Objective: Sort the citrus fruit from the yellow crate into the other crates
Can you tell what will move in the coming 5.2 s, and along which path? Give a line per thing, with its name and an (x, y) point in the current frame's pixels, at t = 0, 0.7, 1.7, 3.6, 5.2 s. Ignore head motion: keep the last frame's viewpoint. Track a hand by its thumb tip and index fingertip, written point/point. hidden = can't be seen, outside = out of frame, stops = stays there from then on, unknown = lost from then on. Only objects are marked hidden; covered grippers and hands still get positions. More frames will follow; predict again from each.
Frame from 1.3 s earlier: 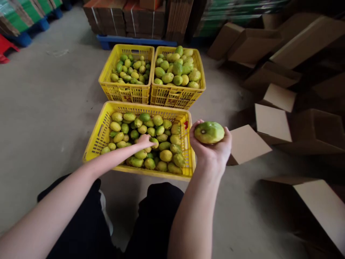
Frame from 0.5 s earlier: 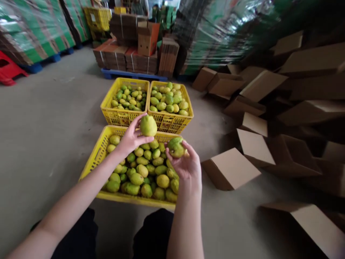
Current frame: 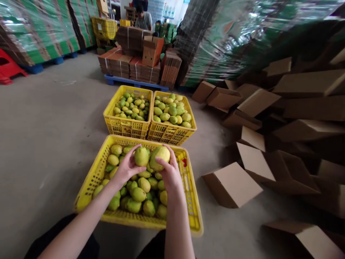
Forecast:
large yellow-green citrus fruit: (160, 158) hidden (153, 156) (150, 158) (150, 159)
small yellow-green citrus fruit: (142, 156) (138, 157) (136, 154) (135, 153) hidden
left hand: (146, 167)/(141, 145) (143, 167)/(136, 149) (137, 161)/(135, 145) (143, 165)/(137, 147) unknown

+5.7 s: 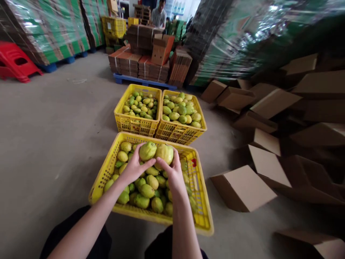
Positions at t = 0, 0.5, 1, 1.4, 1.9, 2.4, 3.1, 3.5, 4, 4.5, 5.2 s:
large yellow-green citrus fruit: (164, 154) (164, 154) (165, 155) (161, 153) (157, 163) (158, 160) (158, 155) (158, 153) (160, 152) (153, 157) (159, 157)
small yellow-green citrus fruit: (148, 151) (146, 151) (145, 147) (145, 145) (140, 159) (143, 157) (141, 151) (141, 150) (141, 145) (140, 150) (140, 155)
left hand: (152, 155)/(147, 143) (152, 156)/(147, 141) (150, 157)/(145, 146) (141, 151)/(142, 141) (142, 146)/(146, 159) (145, 145)/(147, 158) (148, 157)/(141, 143) (147, 156)/(142, 141) (137, 147)/(136, 141) unknown
right hand: (157, 157)/(165, 146) (155, 158)/(166, 145) (165, 157)/(172, 149) (170, 153)/(167, 146) (159, 152)/(151, 157) unknown

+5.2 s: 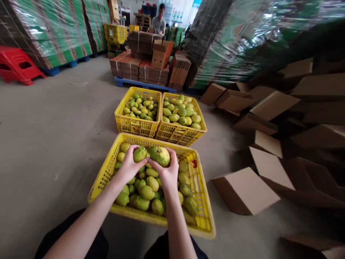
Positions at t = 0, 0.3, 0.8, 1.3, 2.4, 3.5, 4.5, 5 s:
large yellow-green citrus fruit: (160, 156) (163, 156) (165, 155) (168, 158) (158, 158) (162, 154) (160, 159) (173, 166)
small yellow-green citrus fruit: (140, 155) (142, 156) (145, 157) (146, 155) (138, 156) (144, 147) (142, 153) hidden
left hand: (149, 156)/(140, 148) (153, 161)/(146, 149) (154, 164)/(147, 147) (151, 159)/(148, 144) (133, 150)/(143, 150) (142, 147)/(140, 140) (138, 149)/(142, 141) unknown
right hand: (149, 158)/(162, 151) (154, 156)/(164, 150) (154, 158)/(167, 148) (160, 161)/(170, 148) (163, 147)/(155, 152) (166, 156)/(169, 140) (166, 148)/(162, 148) (183, 154)/(173, 152)

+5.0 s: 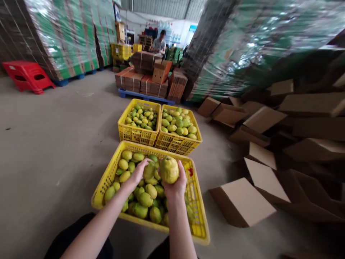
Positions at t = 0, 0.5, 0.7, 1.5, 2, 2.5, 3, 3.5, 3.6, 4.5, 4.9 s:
large yellow-green citrus fruit: (169, 170) (184, 165) (180, 167) (178, 147) hidden hidden hidden hidden hidden hidden hidden
green citrus fruit: (153, 159) (153, 159) (153, 159) (153, 159) (153, 159) (153, 159) (152, 153) (203, 178) (203, 178) (218, 199) (203, 194)
right hand: (177, 159)/(169, 157) (193, 157)/(187, 157) (187, 157)/(183, 158) (179, 142)/(178, 141) (161, 126)/(163, 122) (156, 162)/(156, 156) (151, 156)/(153, 153) (202, 178)/(202, 170) (200, 176)/(201, 170) (215, 195)/(214, 190) (201, 190)/(199, 185)

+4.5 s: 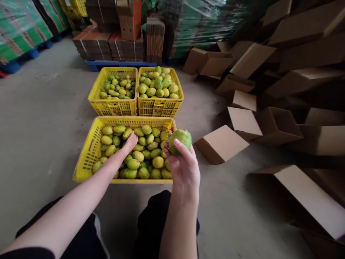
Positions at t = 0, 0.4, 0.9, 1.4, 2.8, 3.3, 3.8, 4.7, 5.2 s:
green citrus fruit: (180, 142) (165, 142) (170, 140) (153, 133) hidden (119, 127) (105, 125) (110, 131) (110, 131)
large bumpy yellowish citrus fruit: (128, 134) (128, 134) (126, 136) (125, 128) (112, 141) (111, 141) (109, 139) (125, 130) (132, 132)
left hand: (136, 142)/(141, 141) (135, 144)/(140, 140) (133, 146)/(136, 140) (124, 139)/(130, 128) (106, 129)/(112, 131) (107, 128)/(116, 127) (109, 126)/(110, 122) (117, 138)/(113, 123) (107, 123)/(115, 131)
right hand: (174, 138)/(178, 135) (160, 138)/(163, 135) (168, 132)/(170, 132) (157, 125)/(152, 130) unknown

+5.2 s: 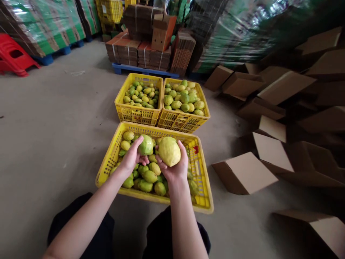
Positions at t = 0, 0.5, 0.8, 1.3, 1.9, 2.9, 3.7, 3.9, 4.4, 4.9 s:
large bumpy yellowish citrus fruit: (169, 151) (163, 151) (162, 149) (161, 149) (161, 152) (161, 149) (160, 150) (162, 149) (170, 143) (170, 143)
left hand: (145, 137)/(148, 144) (145, 139)/(147, 141) (145, 139)/(144, 136) (146, 139)/(144, 141) (145, 138)/(145, 140) (142, 137)/(149, 141) (145, 139)/(148, 142) (150, 138)/(147, 139) (158, 148)/(149, 134) (155, 147)/(151, 135)
right hand: (174, 139)/(163, 141) (169, 140)/(161, 143) (166, 140)/(164, 140) (168, 141)/(162, 139) (168, 141)/(161, 140) (166, 140)/(158, 142) (165, 141)/(157, 144) (165, 141)/(161, 142) (164, 149)/(176, 135) (164, 148)/(176, 135)

